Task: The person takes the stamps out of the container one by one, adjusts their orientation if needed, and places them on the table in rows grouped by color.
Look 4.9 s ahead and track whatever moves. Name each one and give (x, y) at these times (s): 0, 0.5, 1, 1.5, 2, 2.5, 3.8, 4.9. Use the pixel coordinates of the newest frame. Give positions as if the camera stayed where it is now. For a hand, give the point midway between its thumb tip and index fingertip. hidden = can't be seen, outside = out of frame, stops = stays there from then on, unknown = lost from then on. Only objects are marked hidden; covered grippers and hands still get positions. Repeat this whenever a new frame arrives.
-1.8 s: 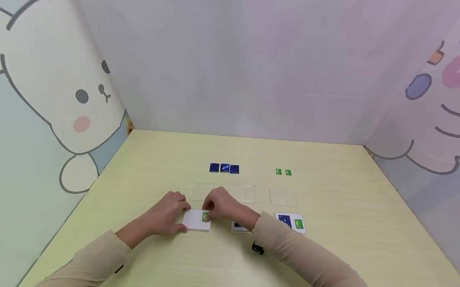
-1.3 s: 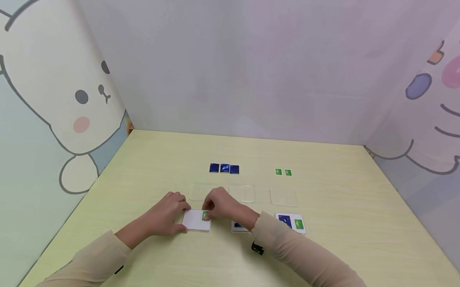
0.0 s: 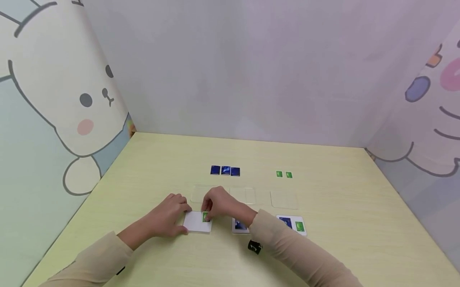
green stamp with white border: (206, 217) (207, 217) (207, 216) (210, 214) (213, 210) (218, 208) (225, 206) (235, 204)
right hand: (202, 219) (204, 218) (205, 214) (207, 212) (212, 208) (216, 206) (224, 203) (235, 202)

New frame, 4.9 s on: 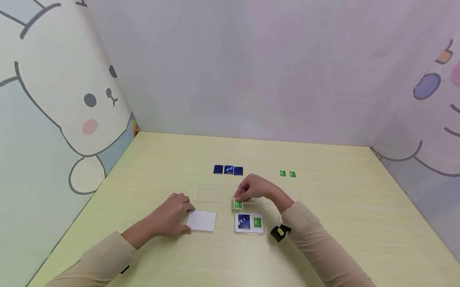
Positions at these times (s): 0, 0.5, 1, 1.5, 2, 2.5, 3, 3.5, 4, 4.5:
green stamp with white border: (238, 204) (242, 204) (245, 203) (248, 202) (251, 200) (253, 198) (254, 196) (256, 193) (259, 190) (261, 186)
right hand: (237, 202) (242, 201) (245, 201) (248, 199) (251, 197) (253, 196) (255, 194) (256, 191) (259, 187) (262, 183)

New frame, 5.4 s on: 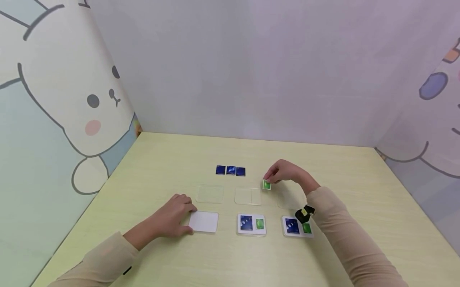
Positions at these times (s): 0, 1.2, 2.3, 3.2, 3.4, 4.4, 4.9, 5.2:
green stamp with white border: (267, 185) (268, 183) (270, 180) (271, 179) (272, 179) (275, 175) stops
right hand: (267, 182) (269, 180) (271, 178) (273, 176) (274, 175) (277, 173) stops

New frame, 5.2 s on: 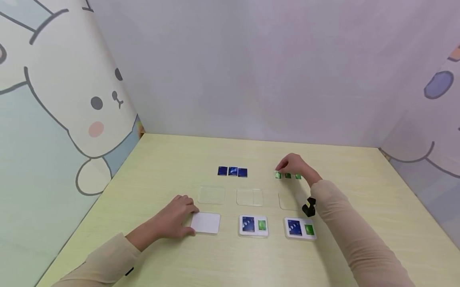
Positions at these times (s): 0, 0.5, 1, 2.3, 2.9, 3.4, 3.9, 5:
left hand: (195, 226) (195, 226) (195, 225) (197, 221) (202, 220) (204, 220) (205, 219) (207, 218)
right hand: (280, 173) (281, 171) (283, 172) (285, 181) (287, 188) (283, 193) (282, 194) (275, 208)

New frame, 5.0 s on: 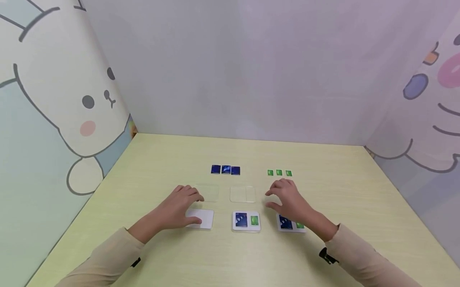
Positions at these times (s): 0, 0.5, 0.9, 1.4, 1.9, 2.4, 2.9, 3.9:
left hand: (201, 215) (203, 215) (205, 216) (209, 216) (212, 217) (216, 217) (226, 218) (241, 224)
right hand: (267, 204) (264, 207) (262, 209) (258, 213) (254, 220) (253, 223) stops

